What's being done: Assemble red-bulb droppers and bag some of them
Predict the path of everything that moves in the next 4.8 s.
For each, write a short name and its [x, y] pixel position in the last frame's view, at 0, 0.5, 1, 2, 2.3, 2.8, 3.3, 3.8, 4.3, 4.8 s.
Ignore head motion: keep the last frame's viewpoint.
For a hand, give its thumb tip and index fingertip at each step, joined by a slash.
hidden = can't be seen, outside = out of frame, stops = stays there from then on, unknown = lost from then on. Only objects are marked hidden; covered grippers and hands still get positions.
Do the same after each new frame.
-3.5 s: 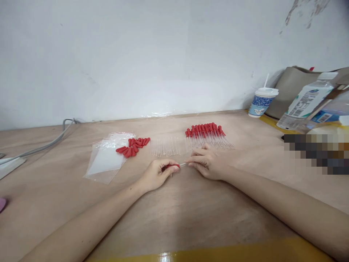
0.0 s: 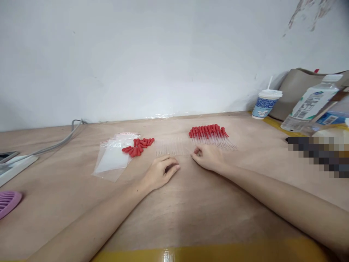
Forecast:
red rubber bulb: hidden hidden hidden [177, 160] [177, 161] [178, 164] [177, 165] [176, 168] [179, 161] [185, 132]
clear glass dropper tube: [194, 152] [194, 157] [193, 158] [190, 159] [190, 162] [191, 163] [190, 163] [190, 166] [192, 164] [189, 142]
left hand: [177, 165]/[179, 164] [147, 145]/[148, 143] [141, 141]/[142, 137] [179, 162]/[181, 160] [179, 164]/[181, 162] [181, 166]/[182, 167] [181, 168]/[182, 167] [181, 171]/[182, 168] [178, 166]/[178, 156] [178, 171]/[185, 168]
right hand: [194, 153]/[195, 155] [194, 159]/[197, 158] [194, 158]/[197, 160] [192, 162]/[188, 161] [192, 163]/[185, 162] [191, 164]/[185, 163] [194, 164]/[192, 165] [189, 166]/[189, 169] [192, 163]/[192, 166] [189, 136]/[191, 140]

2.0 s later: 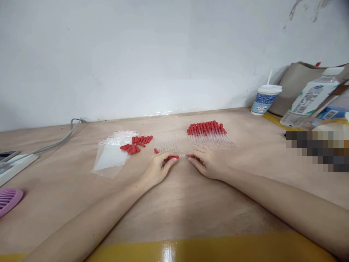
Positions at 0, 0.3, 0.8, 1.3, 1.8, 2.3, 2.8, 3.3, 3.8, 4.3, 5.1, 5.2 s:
red rubber bulb: [173, 157] [173, 158] [175, 161] [174, 162] [173, 164] [176, 158] [183, 129] [185, 132] stops
clear glass dropper tube: [188, 156] [188, 159] [188, 160] [188, 160] [188, 163] [190, 161] [187, 139] [188, 141] hidden hidden hidden hidden
red rubber bulb: [156, 151] [156, 151] [156, 151] [156, 151] [156, 151] [156, 151] [156, 151] [156, 151] [157, 154] [156, 151] [166, 158] [168, 157]
clear glass dropper tube: hidden hidden hidden hidden hidden hidden hidden hidden [181, 142] [186, 145] [192, 153] [192, 152]
left hand: [177, 159]/[179, 157] [177, 161]/[179, 159] [178, 163]/[180, 163] [179, 165]/[179, 164] [179, 167]/[180, 165] [176, 163]/[176, 153] [176, 168]/[183, 165] [177, 168]/[183, 164] [165, 155]/[165, 154] [159, 152]/[155, 143] [171, 159]/[172, 159] [171, 158]/[172, 157]
right hand: [190, 159]/[186, 158] [190, 160]/[182, 159] [189, 161]/[183, 160] [192, 161]/[190, 162] [186, 162]/[187, 166] [190, 160]/[190, 163] [187, 133]/[190, 137] [186, 134]/[190, 137] [180, 141]/[182, 140] [189, 148]/[186, 142] [194, 153]/[194, 155] [193, 152]/[193, 154]

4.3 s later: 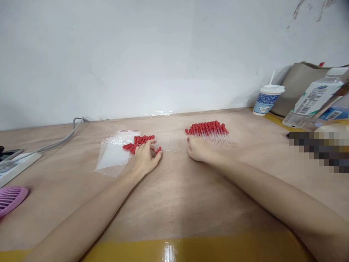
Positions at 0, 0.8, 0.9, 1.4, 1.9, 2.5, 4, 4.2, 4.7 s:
red rubber bulb: [158, 150] [169, 157] [170, 156] [173, 156] [173, 157] [176, 161] stops
clear glass dropper tube: [188, 144] [194, 152] [194, 152] [188, 154] [188, 158] [189, 161] [190, 161] [190, 161] [188, 163]
left hand: [161, 151]/[157, 143] [173, 158]/[174, 158] [173, 157]/[174, 156] [177, 157]/[179, 155] [178, 159]/[178, 157] [181, 163]/[182, 162] stops
right hand: [191, 147]/[188, 142] [195, 153]/[196, 155] [195, 152]/[195, 153] [191, 157]/[187, 156] [190, 160]/[186, 161] [192, 160]/[186, 161] [190, 160]/[192, 164] [191, 161]/[193, 165] [188, 163]/[191, 166]

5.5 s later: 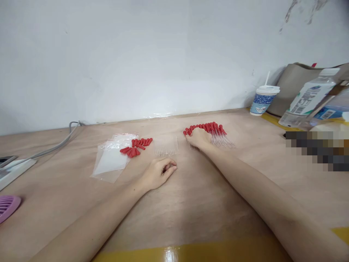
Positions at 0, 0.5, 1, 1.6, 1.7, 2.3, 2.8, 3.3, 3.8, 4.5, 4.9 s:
red rubber bulb: hidden hidden hidden hidden hidden hidden hidden [151, 150] [177, 165] [175, 162] [178, 169]
clear glass dropper tube: hidden [178, 145] [186, 150] [193, 157] [194, 158] [194, 158] [194, 158] [194, 157] [196, 155] [189, 162] [190, 166]
pile of red rubber bulbs: [136, 147] [136, 147] [136, 147] [141, 145] [144, 144] [151, 144] [149, 147] stops
stack of clear zip bags: [112, 158] [112, 158] [112, 158] [113, 157] [115, 157] [119, 157] stops
left hand: [175, 167]/[176, 167] [175, 167]/[176, 168] [163, 158]/[162, 156] [148, 146]/[147, 140] [151, 146]/[148, 140] [158, 147]/[153, 140] [151, 150]/[151, 146] [157, 151]/[155, 148] [178, 168]/[180, 164] [178, 164]/[179, 165] [181, 170]/[184, 172]
right hand: [187, 134]/[191, 136] [180, 139]/[184, 141] [186, 151]/[189, 153] [196, 160]/[199, 161] [196, 160]/[198, 160] [197, 160]/[199, 160] [197, 161]/[199, 161] [197, 161]/[199, 160] [200, 157]/[200, 159] [192, 164]/[191, 167] [193, 164]/[190, 168]

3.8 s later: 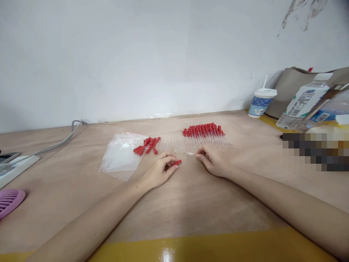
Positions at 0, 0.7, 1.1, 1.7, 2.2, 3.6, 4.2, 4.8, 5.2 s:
red rubber bulb: [176, 163] [174, 160] [177, 167] [175, 164] [175, 166] [193, 129] hidden hidden hidden
clear glass dropper tube: [195, 154] [188, 160] [189, 164] [189, 162] [189, 165] [197, 138] hidden hidden hidden
clear glass dropper tube: hidden hidden hidden hidden hidden hidden hidden [170, 145] [198, 144]
left hand: [177, 166]/[179, 162] [177, 162]/[178, 163] [180, 168]/[183, 170] [180, 165]/[182, 165] [181, 168]/[182, 167] [177, 166]/[182, 164] [177, 167]/[182, 164] [177, 165]/[181, 164] [158, 150]/[158, 149]
right hand: [199, 156]/[198, 158] [191, 162]/[189, 165] [191, 163]/[189, 167] [194, 162]/[191, 165] [192, 165]/[188, 166] [193, 135]/[197, 141] [185, 135]/[189, 138] [169, 141]/[171, 142] [197, 140]/[198, 138]

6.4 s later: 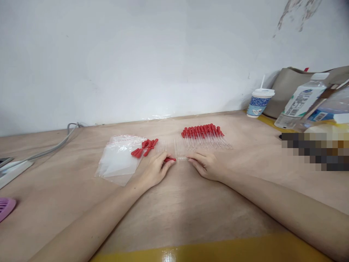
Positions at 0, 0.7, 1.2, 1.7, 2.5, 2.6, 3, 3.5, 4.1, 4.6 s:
red rubber bulb: [170, 159] [175, 165] [173, 163] [174, 166] [174, 167] [179, 161] [194, 132] hidden hidden hidden
clear glass dropper tube: [185, 159] [188, 162] [186, 162] [187, 166] [188, 166] [192, 163] [201, 141] hidden hidden hidden
clear glass dropper tube: hidden hidden hidden hidden hidden hidden hidden hidden [183, 149] [192, 165]
left hand: [174, 160]/[174, 162] [177, 166]/[180, 167] [177, 165]/[179, 164] [178, 168]/[180, 168] [178, 168]/[180, 165] [175, 168]/[178, 159] [173, 167]/[177, 165] [173, 167]/[177, 165] [155, 154]/[154, 150] [151, 150]/[146, 151]
right hand: [191, 161]/[185, 159] [190, 162]/[186, 165] [189, 163]/[187, 166] [189, 165]/[187, 168] [187, 167]/[187, 171] [193, 164]/[191, 167] [198, 135]/[201, 140] [185, 135]/[191, 140] [185, 149]/[189, 154] [195, 167]/[200, 170]

